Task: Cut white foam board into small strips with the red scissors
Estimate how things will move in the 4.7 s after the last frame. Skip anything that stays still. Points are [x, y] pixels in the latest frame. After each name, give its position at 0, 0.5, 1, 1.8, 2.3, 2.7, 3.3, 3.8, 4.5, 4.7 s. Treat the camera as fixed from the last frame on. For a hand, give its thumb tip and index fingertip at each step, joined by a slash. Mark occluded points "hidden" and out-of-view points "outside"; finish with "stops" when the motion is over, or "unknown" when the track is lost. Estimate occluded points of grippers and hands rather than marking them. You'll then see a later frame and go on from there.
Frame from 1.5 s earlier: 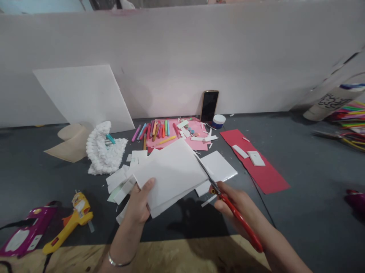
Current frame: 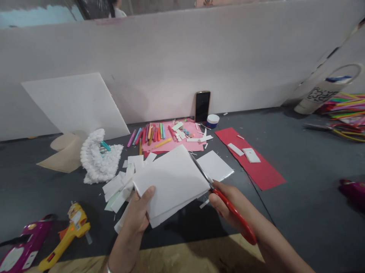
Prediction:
red-handled scissors: [216, 192] [215, 190] [220, 188] [217, 185] [218, 185] [219, 173] [223, 167] [213, 179] [198, 197] [193, 196]
white foam board pieces: [171, 183] [172, 183] [175, 185] [175, 185] [175, 185] [177, 187] [182, 188] [161, 172] [146, 165] [144, 165]
left hand: [154, 184]/[151, 176] [153, 183]/[151, 177] [157, 184]/[155, 177] [160, 184]/[157, 177] [161, 184]/[156, 176] [159, 186]/[158, 180] [128, 186]/[157, 182] [162, 181]/[159, 174] [142, 171]/[140, 167] [140, 171]/[141, 168]
right hand: [204, 194]/[213, 203] [202, 191]/[214, 204] [210, 189]/[212, 201] [207, 187]/[210, 191] [204, 184]/[213, 194] [213, 172]/[207, 177] [206, 171]/[207, 166] unknown

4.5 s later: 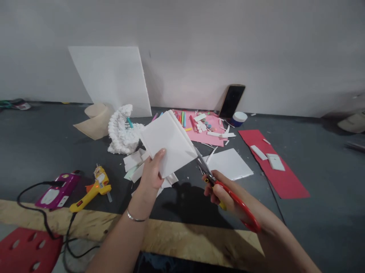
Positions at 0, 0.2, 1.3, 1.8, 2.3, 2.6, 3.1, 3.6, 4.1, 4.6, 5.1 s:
red-handled scissors: [217, 184] [212, 181] [213, 183] [215, 183] [214, 182] [215, 181] [215, 182] [218, 188] [225, 178] [222, 176] [222, 176]
white foam board pieces: [168, 143] [165, 144] [168, 144] [174, 147] [174, 147] [176, 148] [176, 149] [172, 149] [188, 158] stops
left hand: [165, 148]/[161, 145] [162, 148]/[162, 147] [167, 150]/[161, 145] [172, 153]/[166, 146] [173, 154]/[170, 150] [175, 156]/[171, 150] [175, 156]/[173, 153] [171, 154]/[168, 152] [188, 161]/[183, 157] stops
right hand: [211, 185]/[204, 184] [208, 181]/[201, 184] [202, 183]/[206, 185] [205, 186]/[205, 184] [203, 182]/[208, 189] [204, 182]/[204, 182] [204, 180]/[208, 191] [215, 191]/[212, 200] [213, 170]/[211, 180] [213, 171]/[210, 177] [211, 170]/[214, 181]

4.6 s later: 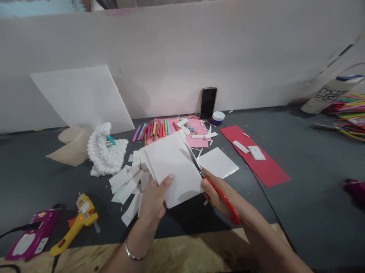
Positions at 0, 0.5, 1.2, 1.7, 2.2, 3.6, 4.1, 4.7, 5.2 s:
red-handled scissors: [208, 182] [208, 181] [209, 178] [209, 174] [209, 171] [209, 168] [219, 158] [226, 159] [236, 158]
white foam board pieces: [173, 168] [173, 169] [176, 170] [180, 173] [180, 172] [181, 174] [185, 186] [186, 189] [187, 159]
left hand: [171, 173]/[168, 168] [173, 173]/[169, 167] [176, 174]/[173, 167] [179, 175]/[177, 170] [179, 175]/[177, 168] [180, 177]/[176, 170] [177, 186]/[179, 176] [180, 192]/[179, 184] [178, 193]/[182, 170]
right hand: [198, 179]/[198, 184] [197, 178]/[202, 187] [197, 170]/[202, 185] [199, 167]/[204, 182] [200, 164]/[202, 180] [199, 159]/[203, 178] [203, 160]/[198, 158] [210, 162]/[210, 156] [218, 156]/[221, 149]

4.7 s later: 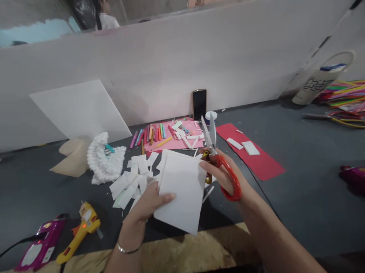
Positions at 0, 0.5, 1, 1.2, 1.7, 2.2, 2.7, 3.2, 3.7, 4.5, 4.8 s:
red-handled scissors: [216, 158] [226, 156] [215, 156] [217, 156] [212, 162] [185, 187] [181, 191] [182, 187] [183, 184] [185, 184] [186, 183]
white foam board pieces: [181, 190] [180, 161] [177, 161] [177, 161] [167, 158] [130, 171] [133, 170] [141, 171] [144, 171] stops
left hand: [175, 193]/[176, 186] [170, 194]/[176, 172] [167, 178]/[169, 175] [167, 178]/[169, 174] [170, 184]/[172, 169] [150, 175]/[141, 167] [150, 175]/[144, 172] [156, 176]/[153, 175] [160, 177]/[156, 176] stops
right hand: [200, 162]/[201, 157] [209, 155]/[213, 149] [206, 153]/[203, 150] [205, 153]/[202, 151] [195, 165]/[198, 159] [176, 192]/[178, 188] [170, 197]/[176, 192] [171, 191]/[176, 190] [172, 187]/[178, 190] [176, 186]/[181, 196] [178, 184]/[180, 188]

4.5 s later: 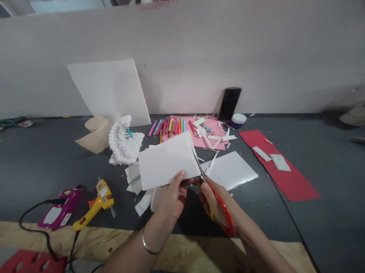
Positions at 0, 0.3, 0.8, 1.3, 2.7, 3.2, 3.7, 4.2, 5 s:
red-handled scissors: [206, 183] [209, 181] [208, 180] [207, 179] [220, 181] [267, 164] [225, 163] [224, 167] [209, 184]
white foam board pieces: [169, 161] [168, 162] [171, 163] [173, 164] [171, 157] [174, 155] [186, 160] [173, 149] [169, 148]
left hand: [184, 169]/[177, 166] [184, 170]/[178, 166] [186, 172]/[180, 167] [187, 173]/[181, 169] [183, 170]/[178, 159] [182, 173]/[179, 159] [185, 178]/[185, 168] [168, 165]/[164, 153] [168, 162]/[161, 152]
right hand: [198, 182]/[199, 193] [201, 181]/[200, 185] [200, 177]/[202, 180] [201, 170]/[203, 180] [225, 168]/[220, 185] [263, 155]/[249, 161] [209, 168]/[213, 158] [212, 173]/[212, 166] [202, 189]/[206, 191]

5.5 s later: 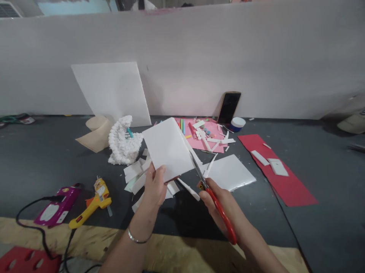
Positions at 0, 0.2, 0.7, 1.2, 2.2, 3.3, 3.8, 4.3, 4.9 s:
red-handled scissors: [206, 187] [207, 188] [206, 186] [206, 182] hidden [212, 170] [212, 173] [214, 174] [215, 171]
white foam board pieces: [168, 149] [169, 149] [172, 150] [175, 152] [174, 151] [184, 157] [185, 158] stops
left hand: [167, 164]/[160, 152] [167, 164]/[161, 153] [169, 165]/[164, 153] [172, 165]/[167, 155] [169, 165]/[166, 156] [180, 169]/[177, 160] [180, 170]/[179, 162] [180, 170]/[178, 163] [183, 169]/[179, 161]
right hand: [197, 189]/[200, 191] [197, 190]/[200, 191] [196, 185]/[198, 191] [197, 181]/[200, 190] unknown

